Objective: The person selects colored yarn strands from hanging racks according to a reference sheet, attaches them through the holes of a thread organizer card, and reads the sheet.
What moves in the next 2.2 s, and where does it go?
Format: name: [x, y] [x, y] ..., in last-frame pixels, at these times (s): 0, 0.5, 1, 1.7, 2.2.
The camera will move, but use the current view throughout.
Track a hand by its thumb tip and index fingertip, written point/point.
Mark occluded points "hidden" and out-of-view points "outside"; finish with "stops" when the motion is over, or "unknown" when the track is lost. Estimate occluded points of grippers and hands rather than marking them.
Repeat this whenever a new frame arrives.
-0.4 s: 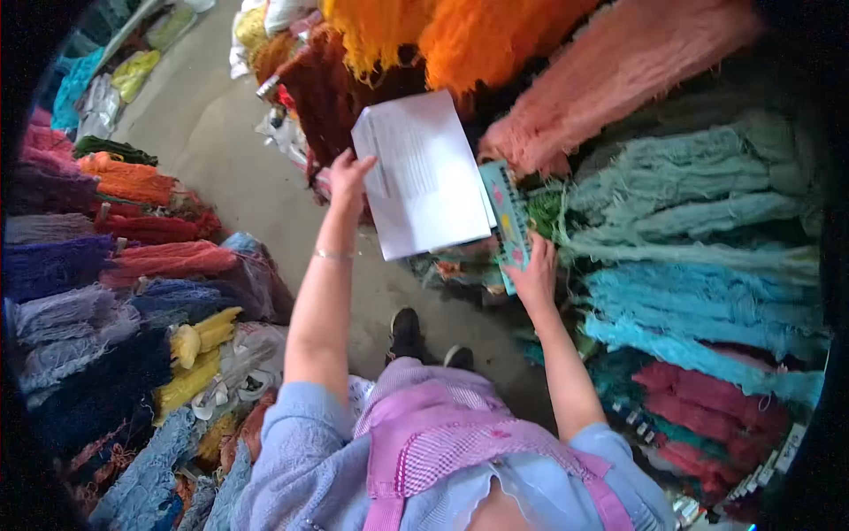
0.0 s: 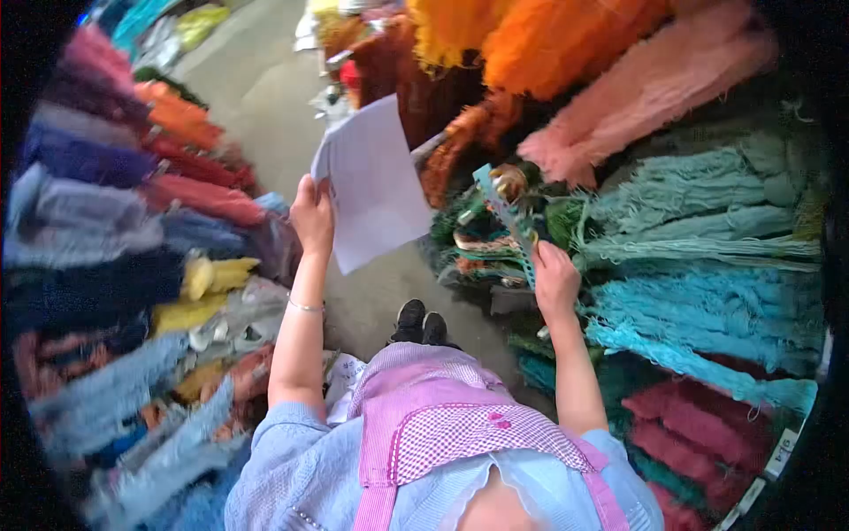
white printed reference sheets: [371, 183] [237, 295] [177, 135] [180, 10] outside
teal thread organizer card with yarn strands: [505, 223] [344, 275] [250, 70] outside hidden
left hand: [325, 181]/[320, 185] [207, 295]/[208, 291] [142, 154]/[148, 148] [154, 31]/[159, 28] outside
right hand: [535, 254]/[538, 249] [401, 289]/[394, 273] [267, 83]/[264, 81] outside outside

